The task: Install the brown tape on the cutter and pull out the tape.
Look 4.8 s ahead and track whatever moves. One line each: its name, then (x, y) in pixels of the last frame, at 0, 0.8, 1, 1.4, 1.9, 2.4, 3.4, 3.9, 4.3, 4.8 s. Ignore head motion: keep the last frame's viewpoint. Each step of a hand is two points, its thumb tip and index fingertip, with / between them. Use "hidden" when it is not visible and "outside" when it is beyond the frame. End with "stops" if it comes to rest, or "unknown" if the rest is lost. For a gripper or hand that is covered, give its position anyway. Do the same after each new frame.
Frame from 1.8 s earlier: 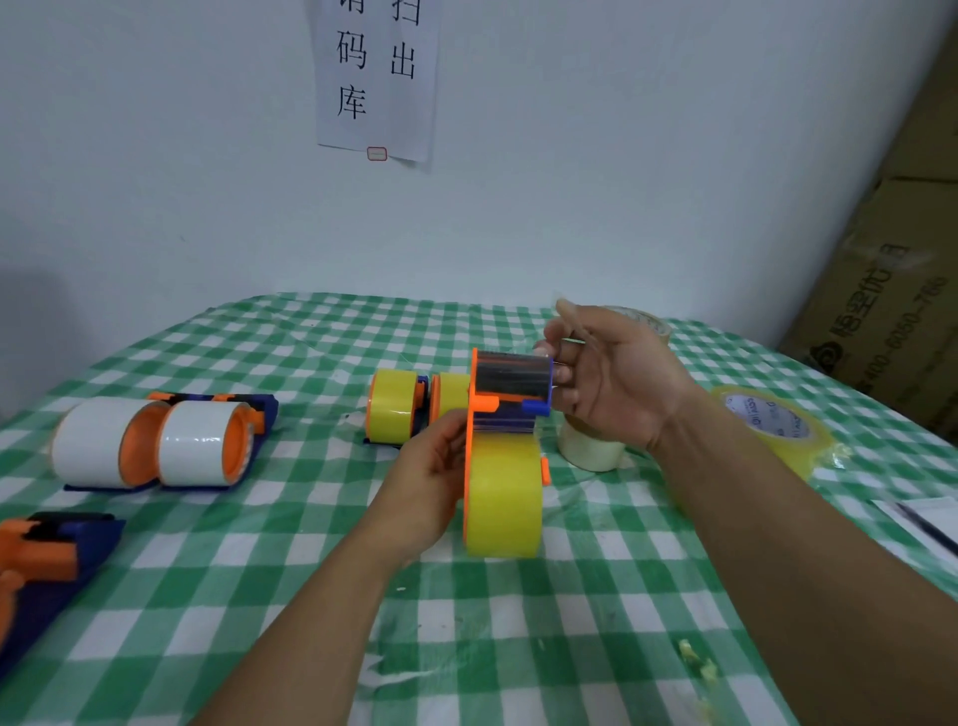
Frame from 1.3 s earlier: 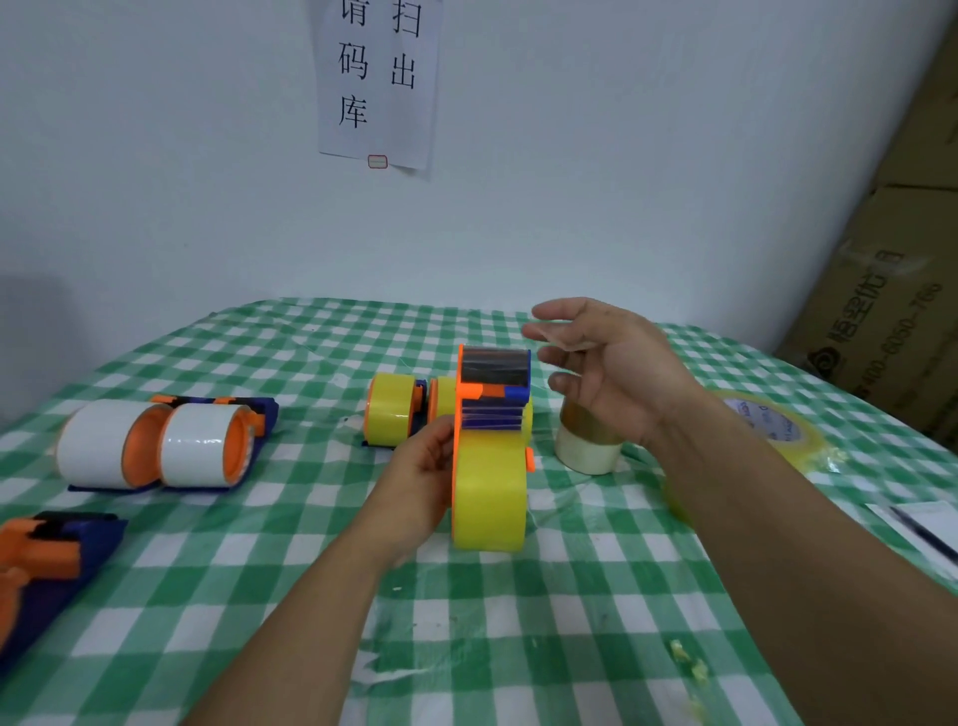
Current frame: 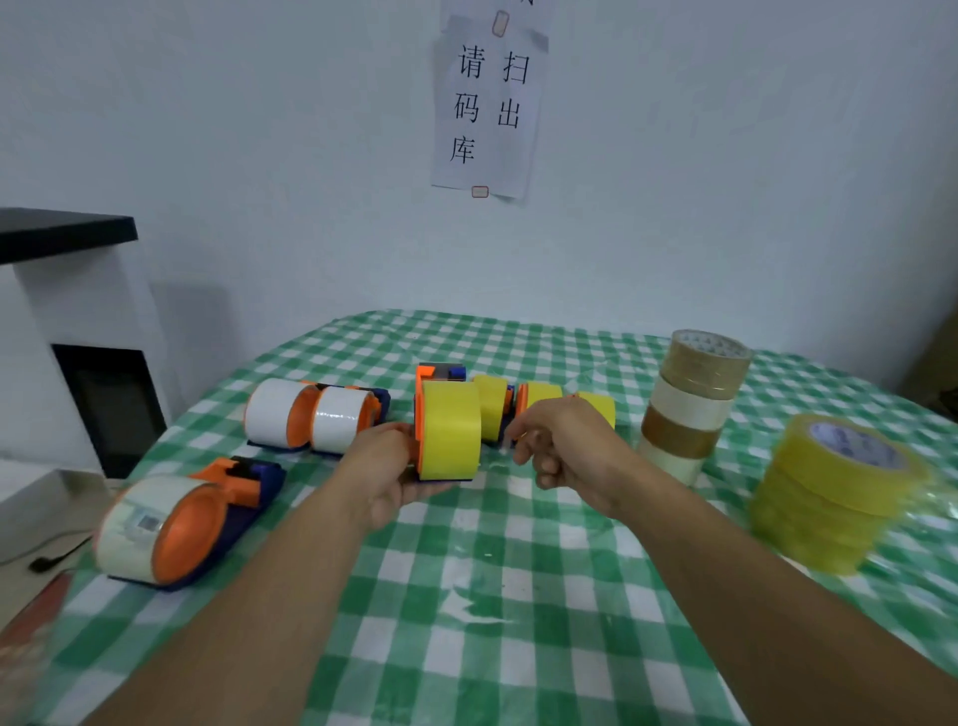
orange and blue tape dispenser with yellow tape: (446, 424) (444, 411) (445, 407) (427, 395) (435, 392) (438, 394) stops
scrap of clear tape: hidden (477, 508) (477, 503) (455, 485) (545, 441) (549, 449) (580, 432) (586, 431) (557, 426) (556, 438)
left hand: (424, 446)/(441, 438) (414, 434)/(430, 420) (414, 425)/(430, 418) (440, 381)/(442, 404) (448, 366)/(435, 394) (450, 367)/(427, 394) (576, 430)/(580, 438) (563, 434)/(569, 435) (544, 430)/(557, 433) (547, 444)/(550, 441)
right hand: (522, 424)/(508, 447) (451, 480)/(441, 454) (452, 474)/(444, 447) (436, 459)/(426, 440) (528, 415)/(521, 396) (534, 421)/(527, 405) (578, 405)/(580, 415) (596, 414)/(594, 411) (580, 444)/(574, 426) (573, 452)/(575, 454)

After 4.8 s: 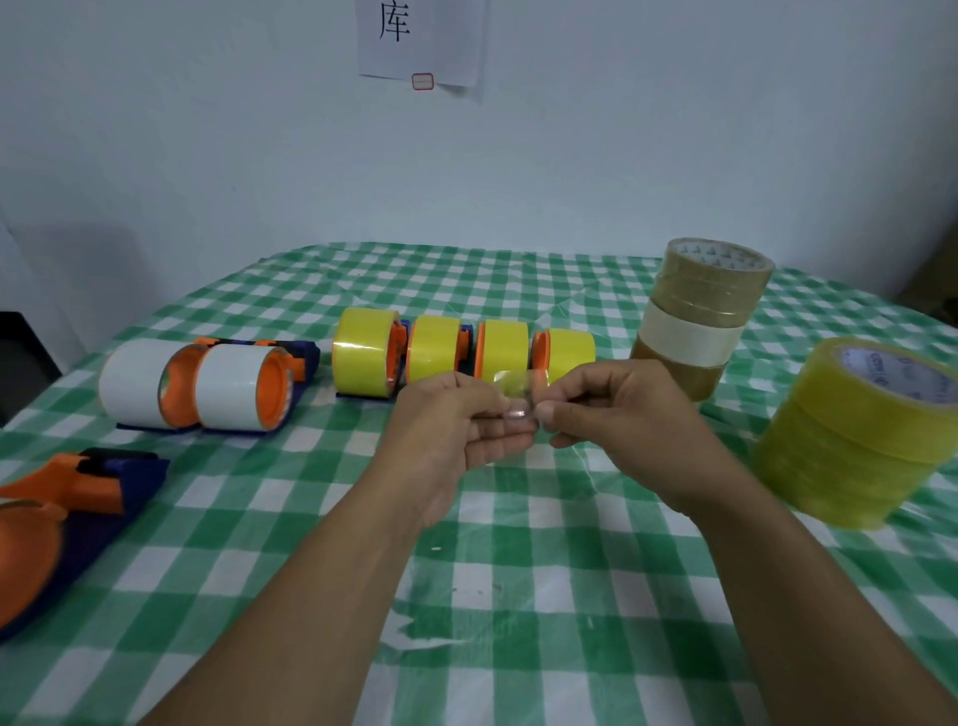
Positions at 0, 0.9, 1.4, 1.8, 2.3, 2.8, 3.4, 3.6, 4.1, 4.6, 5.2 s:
scrap of clear tape: (518, 394) (523, 412) (526, 417) (540, 409) (531, 413) (535, 405) (532, 405) (540, 405) (565, 415) (583, 442) (686, 499)
left hand: (506, 402)/(510, 398) (514, 409)/(517, 402) (519, 405)/(526, 406) (510, 409)/(531, 402) (520, 409)/(529, 406) (529, 411)/(543, 404) (529, 407)/(542, 412) (558, 420)/(550, 427) (559, 414)/(583, 427) (579, 435)/(600, 450) (660, 510)/(674, 532)
right hand: (540, 412)/(543, 413) (523, 411)/(514, 424) (524, 423)/(527, 419) (542, 408)/(538, 422) (530, 410)/(539, 417) (536, 398)/(544, 403) (536, 400)/(532, 399) (543, 405)/(544, 405) (566, 420)/(584, 416) (585, 444)/(581, 432) (681, 477)/(733, 530)

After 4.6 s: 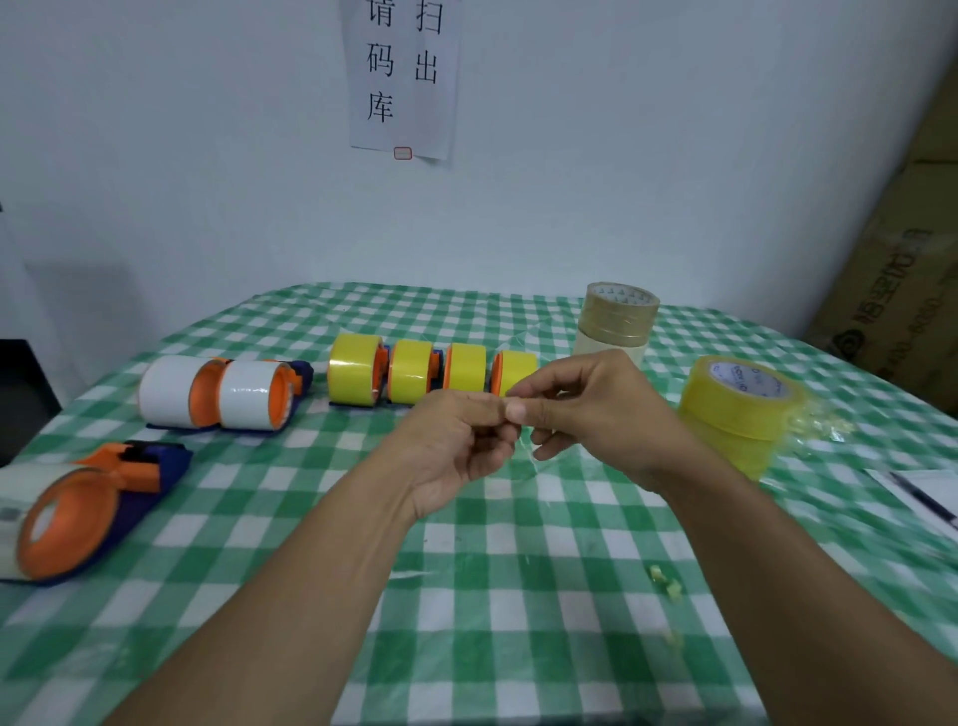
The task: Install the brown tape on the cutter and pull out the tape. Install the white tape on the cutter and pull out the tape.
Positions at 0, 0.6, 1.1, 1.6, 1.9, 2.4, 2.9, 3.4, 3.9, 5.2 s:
scrap of clear tape: (510, 409) (584, 452) (620, 504) (654, 551) (677, 583) (677, 585) (683, 596) (683, 596) hidden hidden
orange and blue tape dispenser: (281, 388) (281, 388) (281, 388) (281, 388) (281, 388) (281, 388) (281, 388) (281, 388) (281, 388) (275, 352)
white tape roll: (254, 395) (254, 395) (254, 395) (254, 395) (254, 395) (254, 395) (254, 395) (254, 395) hidden (265, 356)
left hand: (513, 411)/(525, 419) (570, 464)/(582, 483) (704, 644)/(672, 604) (669, 605)/(652, 607) (652, 575)/(653, 578) (664, 595)/(659, 551) (630, 556)/(650, 543) (465, 428)/(459, 455) (286, 394)/(266, 397) (223, 362)/(201, 346)
right hand: (513, 412)/(512, 407) (586, 443)/(618, 476) (659, 505)/(651, 529) (625, 490)/(684, 528) (682, 558)/(687, 570) (690, 578)/(678, 574) (691, 558)/(669, 548) (516, 431)/(541, 455) (341, 407)/(362, 421) (277, 390)/(270, 390)

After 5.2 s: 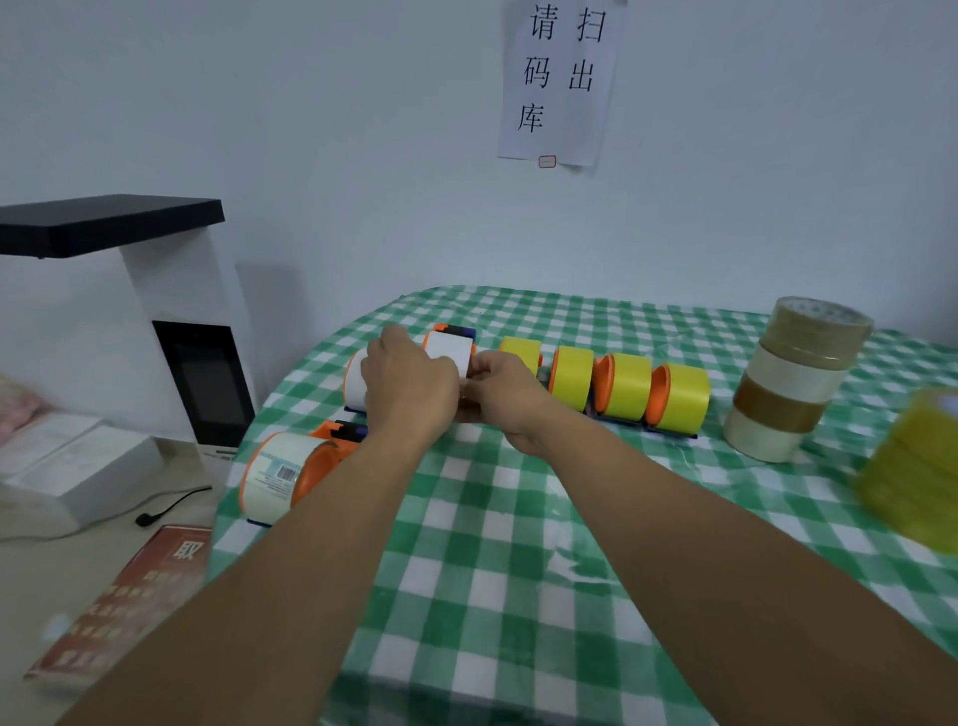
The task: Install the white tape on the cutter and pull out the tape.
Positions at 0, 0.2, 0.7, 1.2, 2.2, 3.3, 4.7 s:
orange and blue tape dispenser: (452, 352) (466, 339) (574, 329) (664, 328) (659, 360) (634, 359) (668, 378)
white tape roll: (448, 355) (475, 358) (601, 369) (683, 376) (672, 400) (689, 402) (794, 468)
left hand: (429, 359)/(407, 344) (456, 311)/(434, 327) (583, 321)/(592, 331) (664, 333)/(709, 351) (653, 379)/(684, 380) (631, 356)/(674, 369) (668, 384)/(684, 399)
right hand: (462, 388)/(454, 387) (495, 384)/(486, 381) (630, 399)/(624, 387) (732, 347)/(702, 372) (682, 352)/(662, 381) (669, 427)/(677, 368) (758, 460)/(786, 431)

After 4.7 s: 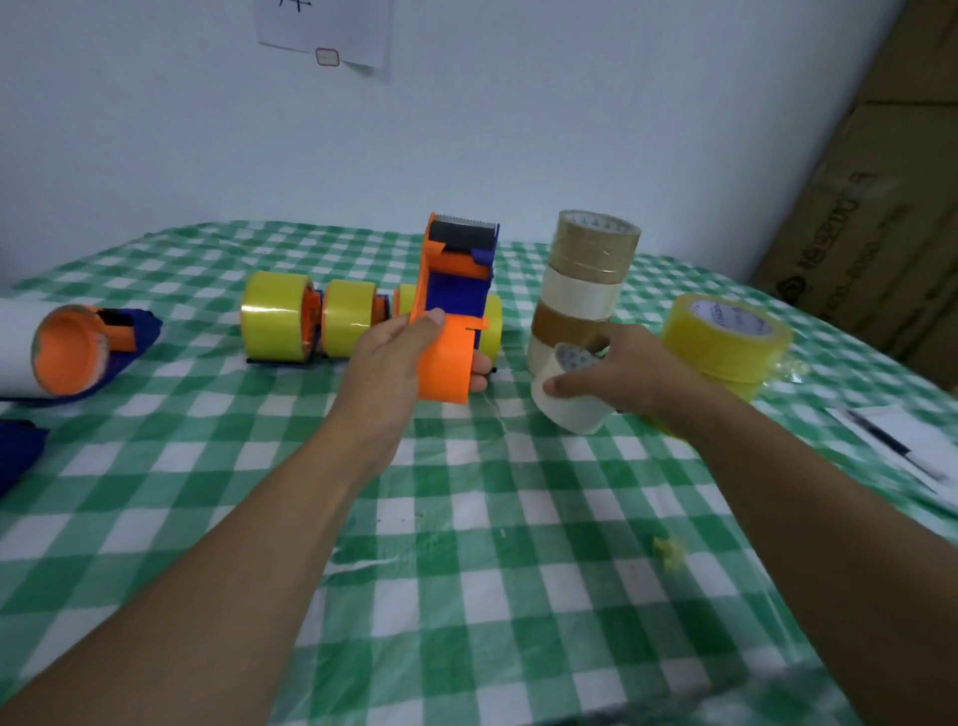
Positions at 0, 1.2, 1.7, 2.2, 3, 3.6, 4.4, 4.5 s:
orange and blue tape dispenser: (454, 307) (465, 320) (462, 322) (462, 322) (469, 320) (441, 295) (400, 281) (401, 280)
white tape roll: (573, 389) (591, 405) (586, 404) (592, 410) (600, 390) stops
yellowish clear tape roll: (728, 332) (728, 332) (728, 332) (728, 332) (729, 336) (564, 291) (440, 334) (438, 334)
left hand: (438, 310)/(461, 328) (452, 322)/(473, 340) (454, 321)/(473, 339) (452, 321)/(470, 338) (459, 331)/(479, 338) (442, 316)/(457, 309) (402, 281)/(429, 283) (399, 282)/(436, 286)
right hand: (545, 387)/(572, 353) (564, 373)/(594, 345) (590, 414)/(587, 407) (596, 411)/(591, 402) (700, 342)/(693, 329) (555, 297)/(580, 231) (446, 283)/(453, 298) (443, 288)/(439, 311)

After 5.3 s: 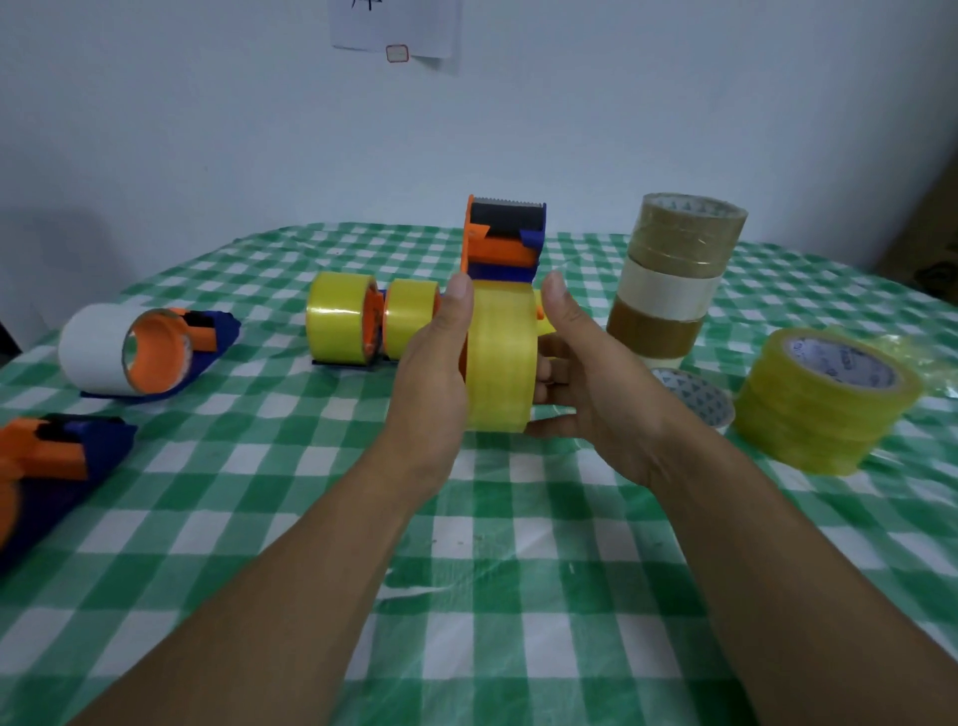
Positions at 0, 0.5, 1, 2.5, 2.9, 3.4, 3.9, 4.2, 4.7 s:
orange and blue tape dispenser: (500, 280) (502, 286) (519, 291) (517, 298) (522, 305) stops
yellowish clear tape roll: (500, 358) (497, 361) (511, 372) (518, 379) (521, 387) (520, 384) (511, 388) (506, 388) (518, 391)
left hand: (464, 278)/(543, 317) (466, 284)/(547, 325) (489, 299)/(552, 353) (505, 344)/(535, 349) (521, 346)/(534, 354) (517, 364)/(538, 358) (501, 325)/(529, 352) (498, 324)/(530, 354) (535, 341)/(542, 362)
right hand: (532, 286)/(502, 374) (523, 310)/(504, 376) (528, 310)/(517, 368) (535, 325)/(532, 313) (538, 320)/(533, 331) (537, 327)/(530, 330) (529, 324)/(521, 332) (517, 341)/(513, 330) (545, 307)/(535, 322)

